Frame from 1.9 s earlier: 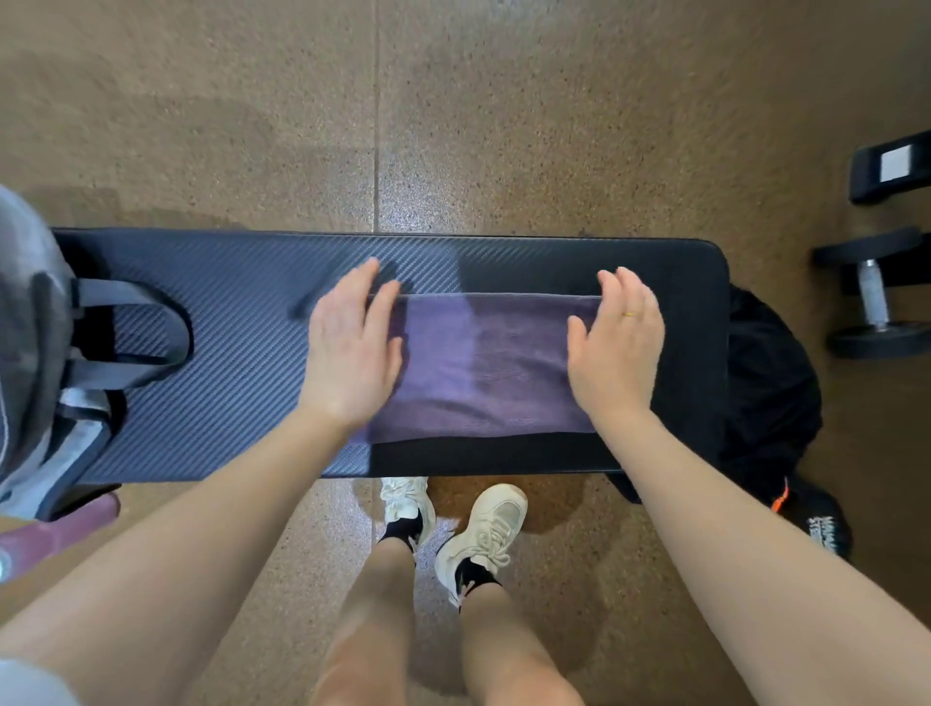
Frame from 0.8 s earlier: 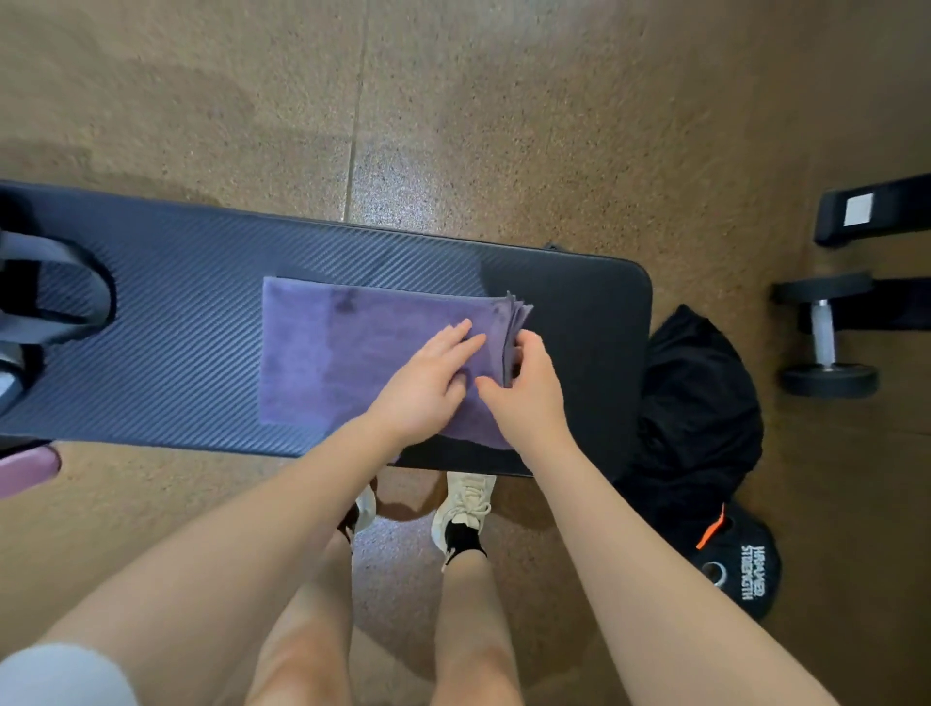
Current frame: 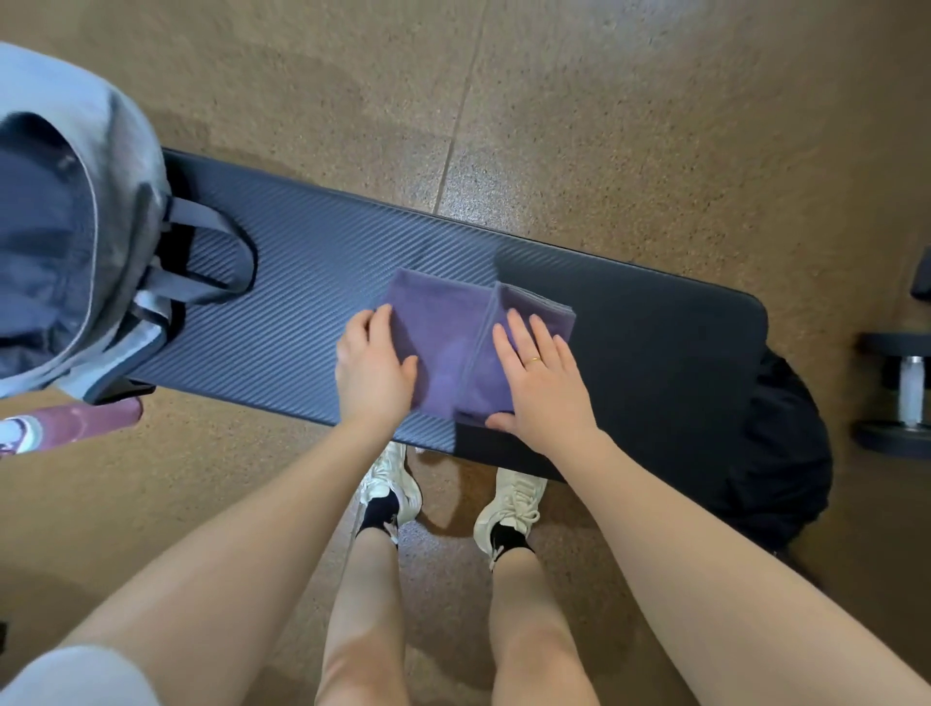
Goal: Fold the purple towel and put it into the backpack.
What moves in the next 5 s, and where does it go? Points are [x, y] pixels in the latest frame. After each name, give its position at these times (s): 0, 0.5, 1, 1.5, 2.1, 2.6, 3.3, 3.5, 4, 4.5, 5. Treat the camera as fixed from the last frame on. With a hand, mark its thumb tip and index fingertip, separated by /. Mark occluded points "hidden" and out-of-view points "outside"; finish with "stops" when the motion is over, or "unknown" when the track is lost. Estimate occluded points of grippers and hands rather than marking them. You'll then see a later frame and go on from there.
purple towel: [468, 349] [451, 348] [462, 376] [457, 376] outside outside outside outside outside outside hidden
gray and black backpack: [76, 226] [76, 226] [76, 226] [76, 226] [76, 226] outside outside outside outside outside outside
left hand: [412, 357]/[383, 310] [424, 336]/[411, 344] [479, 421]/[468, 370] [476, 477]/[446, 397] outside outside outside outside outside outside outside
right hand: [480, 412]/[499, 316] [434, 411]/[464, 332] [502, 409]/[466, 356] [500, 373]/[486, 357] outside outside outside outside outside outside outside

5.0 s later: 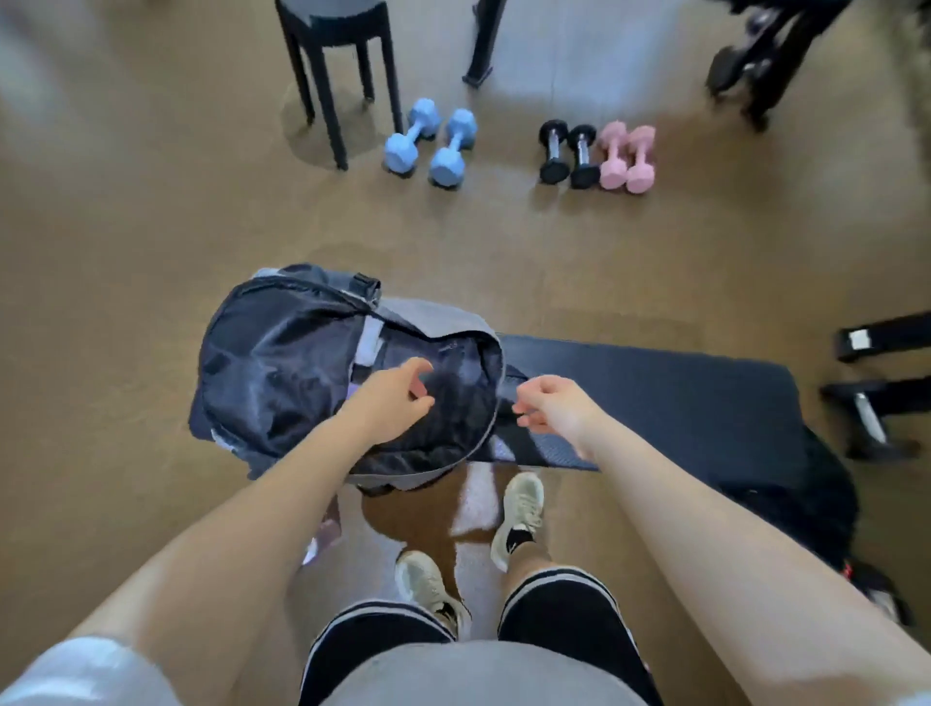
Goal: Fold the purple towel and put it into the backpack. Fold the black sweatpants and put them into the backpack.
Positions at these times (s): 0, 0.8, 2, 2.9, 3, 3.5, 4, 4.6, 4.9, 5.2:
black garment with orange stripes: [815, 502] [815, 502] [815, 502] outside outside outside outside outside outside outside
left hand: [432, 394]/[432, 367] outside [794, 475]/[793, 475] outside outside outside outside outside outside outside
right hand: [521, 390]/[517, 397] outside [803, 505]/[807, 499] outside outside outside outside outside outside outside

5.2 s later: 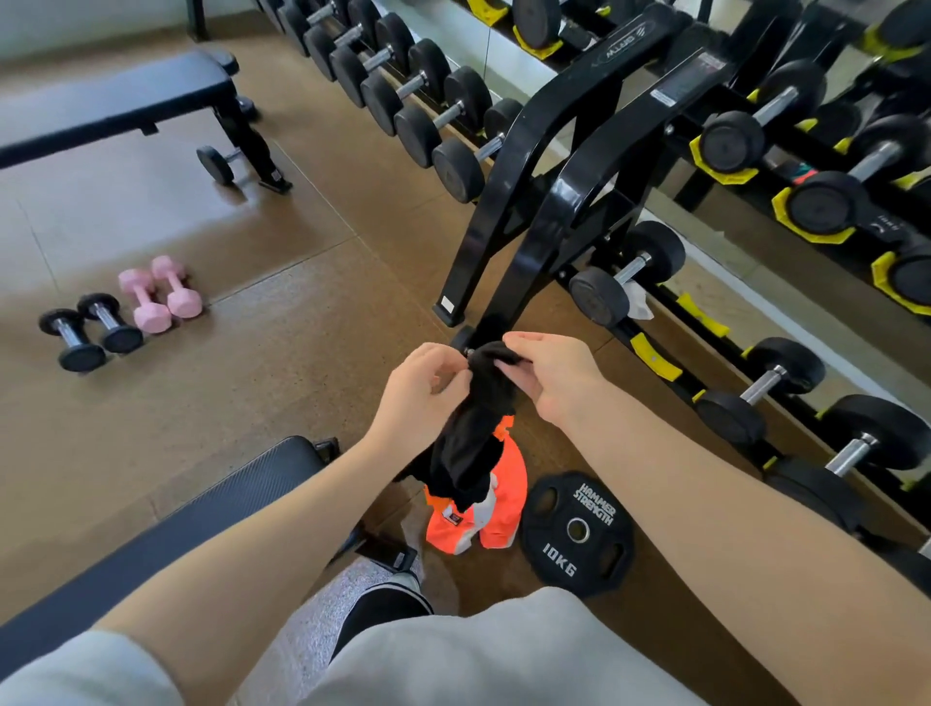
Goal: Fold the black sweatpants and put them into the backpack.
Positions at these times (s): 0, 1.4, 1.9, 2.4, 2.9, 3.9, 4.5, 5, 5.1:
black garment with orange stripes: [468, 429] [443, 425] [464, 383] [499, 406] [398, 469] [92, 667] [144, 597] [127, 614] [113, 620]
left hand: [467, 370]/[470, 370] [392, 395]/[397, 370] [409, 349]/[419, 327] [452, 419]/[440, 412] [307, 471]/[303, 483] outside [37, 621]/[28, 604] outside outside
right hand: [505, 344]/[501, 337] [512, 292]/[500, 285] [549, 295]/[529, 298] [554, 302]/[536, 285] [365, 318]/[354, 320] outside [120, 528]/[123, 531] [34, 610]/[33, 607] [8, 615]/[9, 612]

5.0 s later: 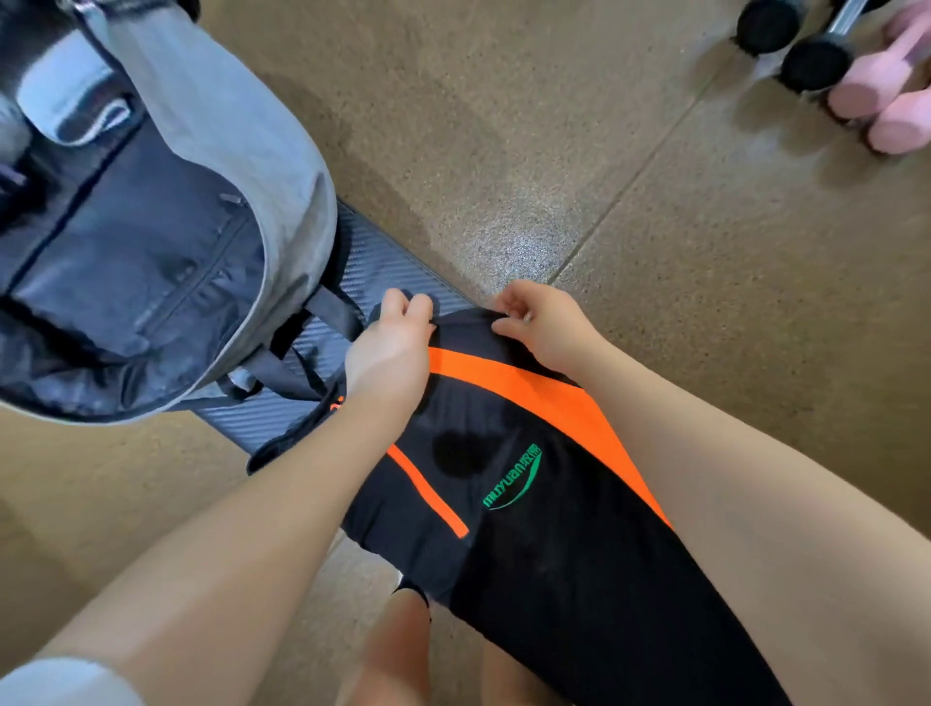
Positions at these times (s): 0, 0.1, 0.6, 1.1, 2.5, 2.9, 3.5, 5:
black garment with orange stripes: [538, 517] [531, 510] [537, 482] [557, 502] [534, 515] [485, 529] [485, 529] [555, 584]
left hand: [427, 314]/[414, 312] [403, 292]/[398, 291] [507, 443]/[505, 364] [614, 551]/[620, 474] [287, 473]/[242, 453] [261, 481]/[237, 521] [282, 562]/[290, 563] [296, 540]/[288, 594]
right hand: [496, 326]/[495, 313] [485, 299]/[486, 292] [655, 411]/[652, 386] [812, 560]/[800, 553] [363, 553]/[386, 492] [358, 547]/[371, 478] [366, 548]/[370, 482] [482, 542]/[461, 523]

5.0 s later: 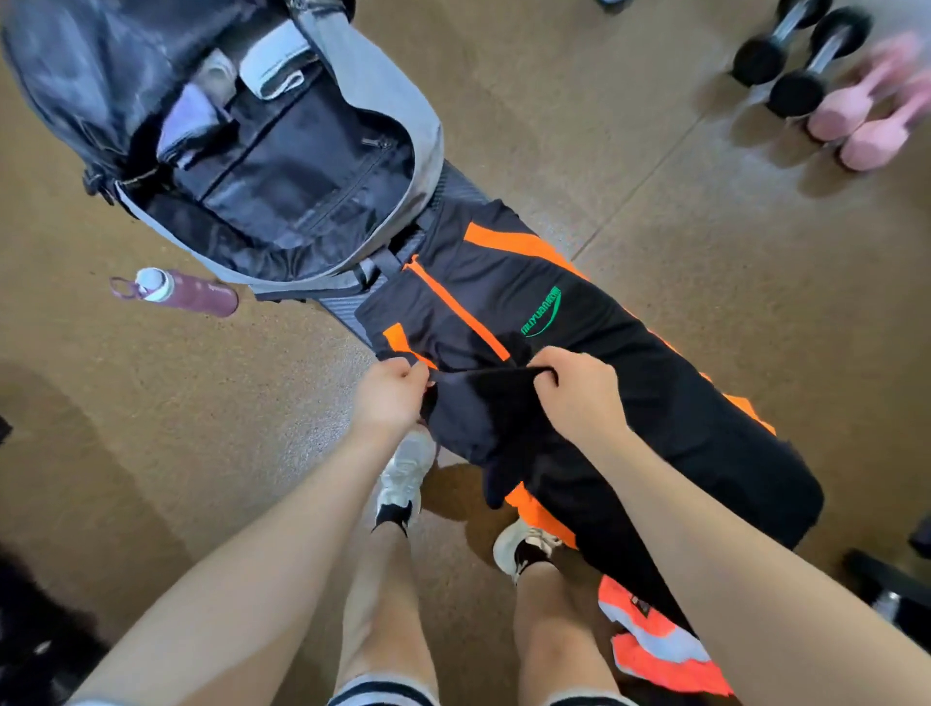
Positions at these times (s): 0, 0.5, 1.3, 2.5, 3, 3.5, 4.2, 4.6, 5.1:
black garment with orange stripes: [596, 393] [567, 377] [576, 397] [602, 416] [611, 431] [612, 429] [601, 410] [579, 401] [574, 381]
left hand: [414, 367]/[412, 394] [421, 345]/[408, 337] [501, 462]/[511, 456] [553, 489]/[583, 431] [603, 523]/[617, 463] [600, 532]/[620, 457] [574, 474]/[573, 423] [491, 324]/[479, 306] [482, 274]/[485, 256]
right hand: [545, 370]/[528, 365] [531, 325]/[531, 329] [524, 488]/[532, 484] [752, 627]/[736, 615] [722, 593]/[736, 601] [777, 609]/[805, 610] [657, 554]/[671, 538] [574, 375]/[583, 386] [585, 332]/[591, 322]

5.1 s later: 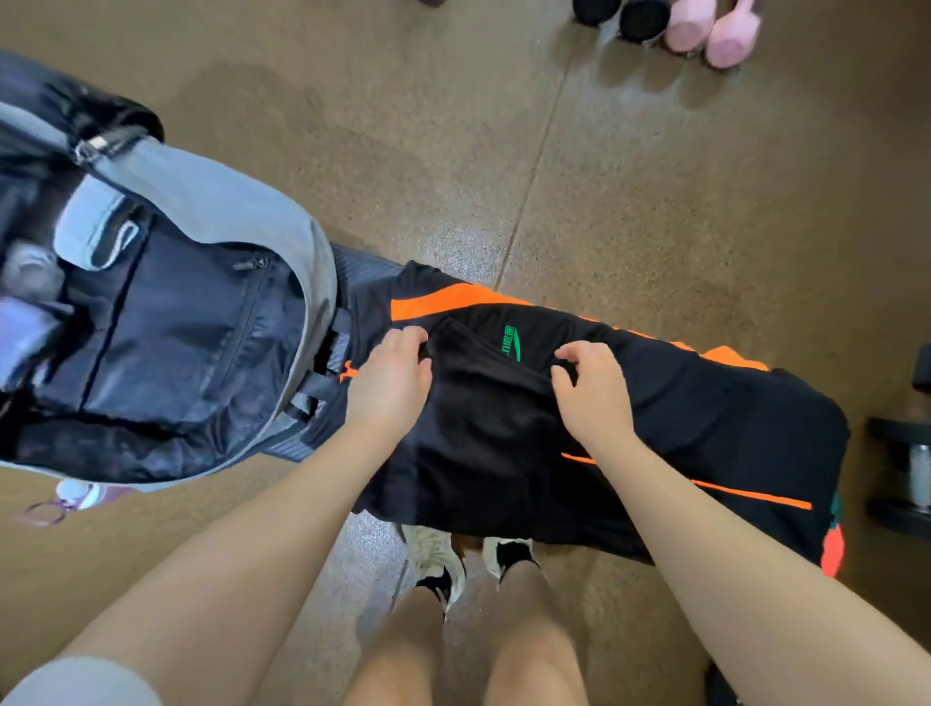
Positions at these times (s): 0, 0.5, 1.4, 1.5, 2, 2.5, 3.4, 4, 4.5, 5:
black garment with orange stripes: [567, 422] [560, 406] [567, 381] [570, 397] [565, 413] [575, 411] [575, 424] [572, 419] [601, 422] [618, 435]
left hand: [426, 356]/[421, 334] [453, 267]/[436, 259] [484, 260]/[498, 247] [475, 278]/[486, 275] [464, 335]/[443, 322] [572, 356]/[548, 372] [445, 419]/[438, 396] [681, 389]/[677, 361] [652, 391]/[655, 384] [725, 408]/[723, 378]
right hand: [557, 367]/[558, 351] [513, 270]/[501, 272] [560, 303]/[548, 291] [579, 312]/[559, 289] [594, 358]/[612, 351] [612, 367]/[655, 350] [595, 429]/[595, 447] [722, 377]/[690, 365] [853, 457]/[847, 437] [854, 412]/[837, 435]

